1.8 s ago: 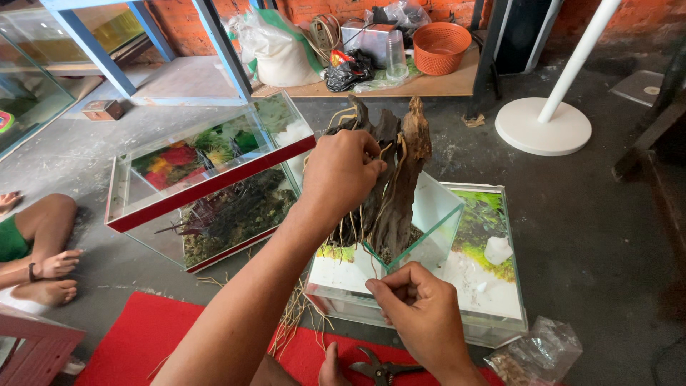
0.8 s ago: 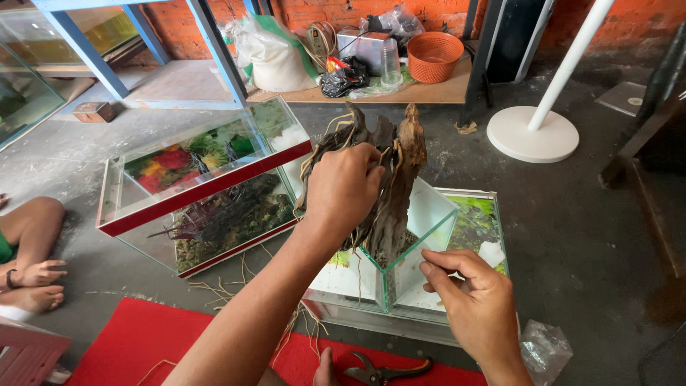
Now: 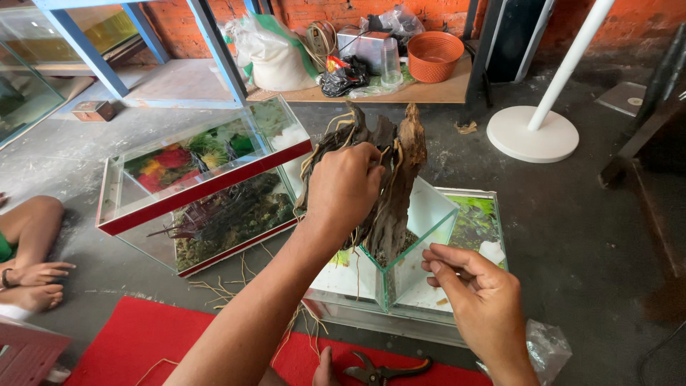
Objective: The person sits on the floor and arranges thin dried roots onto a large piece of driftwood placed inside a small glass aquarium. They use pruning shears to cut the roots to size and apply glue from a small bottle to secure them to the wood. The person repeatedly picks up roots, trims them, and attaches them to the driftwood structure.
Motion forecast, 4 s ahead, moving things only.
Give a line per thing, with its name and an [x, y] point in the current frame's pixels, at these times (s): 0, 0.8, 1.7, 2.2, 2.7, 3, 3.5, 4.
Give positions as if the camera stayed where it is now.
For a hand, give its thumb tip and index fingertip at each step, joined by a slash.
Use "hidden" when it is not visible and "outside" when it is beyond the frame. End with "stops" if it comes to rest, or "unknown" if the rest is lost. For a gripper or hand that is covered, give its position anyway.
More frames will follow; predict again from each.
thin dried root: [386, 184] [387, 184] [395, 161] stops
right hand: [435, 267]/[431, 250] [441, 261]/[445, 252] [401, 132]/[401, 124] [397, 142]/[400, 136] [395, 142]/[398, 140] [403, 137]/[400, 141] [409, 142]/[398, 144] [409, 143]/[397, 144]

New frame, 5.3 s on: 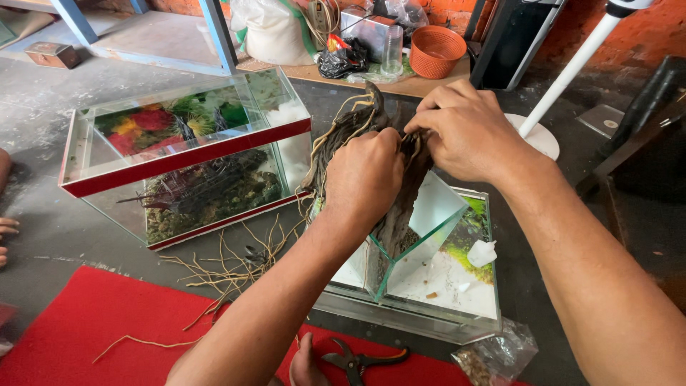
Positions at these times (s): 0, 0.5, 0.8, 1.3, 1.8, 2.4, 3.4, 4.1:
small white glue bottle: [481, 253] [481, 253] [481, 253] [481, 253] [484, 254] [514, 151] [436, 130] [432, 129]
right hand: [431, 138]/[419, 135] [433, 141]/[416, 135] [431, 142]/[419, 136] [480, 132]/[470, 110] [472, 262]/[489, 237] [495, 167]/[529, 136] [452, 146]/[457, 121] [446, 144]/[454, 123]

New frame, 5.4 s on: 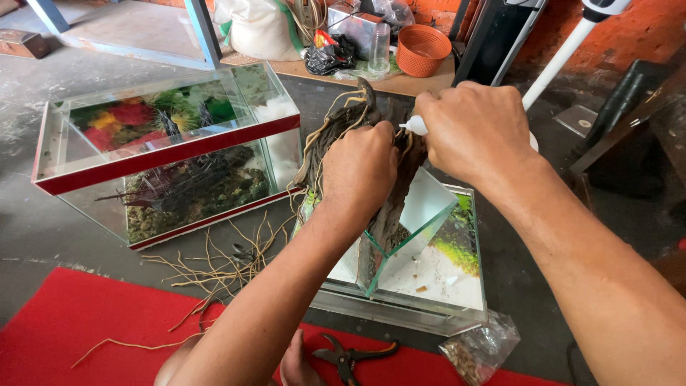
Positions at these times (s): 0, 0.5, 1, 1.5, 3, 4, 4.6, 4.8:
small white glue bottle: [417, 125] [512, 137] [479, 238] [477, 243] stops
thin dried root: [405, 150] [407, 150] [409, 150] [379, 179] [375, 189] stops
left hand: [388, 149]/[385, 141] [391, 151]/[379, 150] [397, 148]/[385, 141] [288, 249]/[292, 245] [366, 267]/[369, 270] [363, 269]/[369, 275] [374, 274]/[376, 281] [377, 276]/[378, 282]
right hand: [430, 138]/[435, 118] [497, 148]/[521, 132] [471, 241]/[489, 231] [468, 249]/[487, 239] [468, 264]/[486, 234] stops

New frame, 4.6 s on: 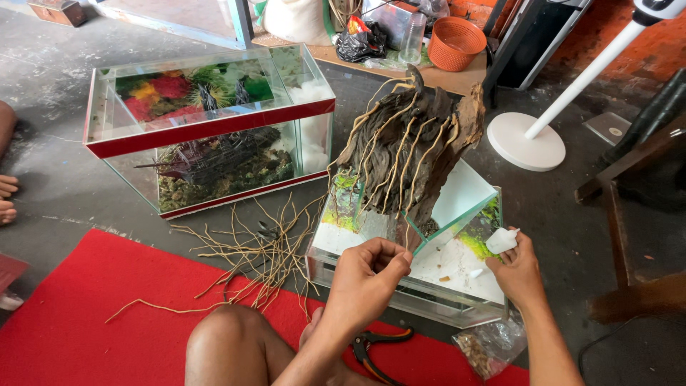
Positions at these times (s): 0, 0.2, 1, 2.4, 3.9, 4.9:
left hand: [409, 254]/[409, 262] [411, 257]/[411, 263] [400, 218]/[399, 213] [400, 214]/[413, 204] [408, 214]/[410, 208] [403, 224]/[411, 214]

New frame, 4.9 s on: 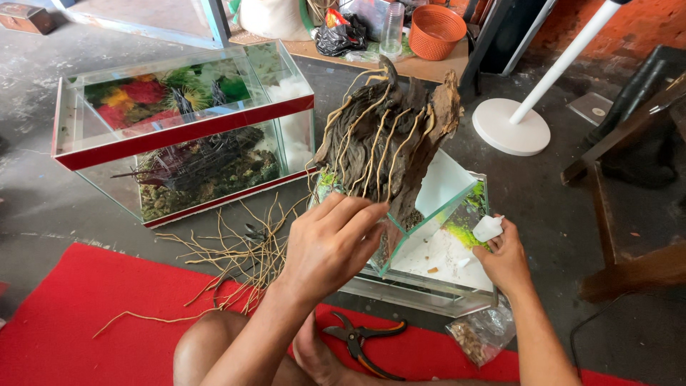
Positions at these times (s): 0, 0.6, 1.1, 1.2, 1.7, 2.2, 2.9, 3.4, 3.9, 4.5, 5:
small glass aquarium: [412, 210] [412, 210] [412, 210] [412, 210] [412, 210] [405, 210] [386, 202] stops
large piece of driftwood: [387, 139] [387, 139] [387, 139] [387, 139] [387, 139] [380, 139] [359, 134] [353, 155] stops
left hand: [381, 221]/[388, 211] [381, 241]/[381, 232] [377, 241]/[377, 235] [362, 239]/[366, 238] [315, 299]/[315, 299] [321, 303]/[321, 304] [322, 306]/[322, 305] [323, 304]/[322, 302] [243, 278]/[242, 275] [270, 288]/[285, 280] [275, 308]/[287, 303]
right hand: [477, 251]/[501, 218] [477, 250]/[502, 218] [477, 250]/[503, 218] [478, 245]/[501, 218] [433, 250]/[460, 198] [392, 244]/[420, 208] [413, 226]/[420, 193] [382, 342]/[385, 328] [367, 364]/[369, 342] stops

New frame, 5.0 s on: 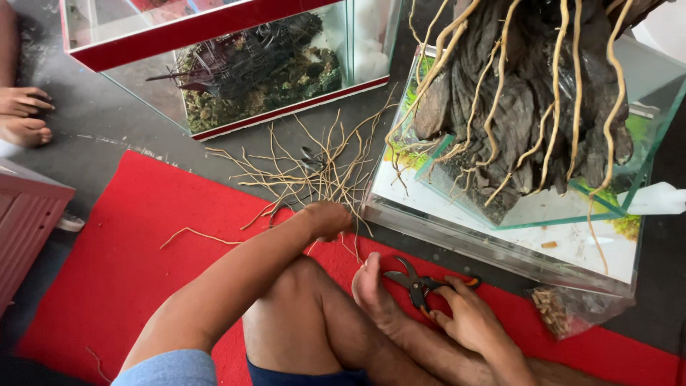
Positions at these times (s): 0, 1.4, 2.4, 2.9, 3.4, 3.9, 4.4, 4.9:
thin dried root: hidden hidden hidden hidden [230, 167] [180, 139] [122, 131] [252, 156]
bunch of dried roots: [316, 177] [309, 171] [303, 170] [294, 179] [296, 176] [304, 186] stops
left hand: [333, 239]/[344, 235] [316, 200]/[328, 194] [306, 186]/[313, 185] [269, 192]/[251, 193] [265, 192]/[262, 196] [233, 173]/[233, 174] [190, 156]/[197, 159] [321, 225]/[327, 220]
right hand: [432, 313]/[434, 292] [434, 315]/[435, 294] [435, 315]/[436, 295] [434, 315]/[436, 294] [436, 316]/[437, 294] [434, 314]/[437, 291] [429, 318]/[441, 290] [439, 320]/[445, 278]

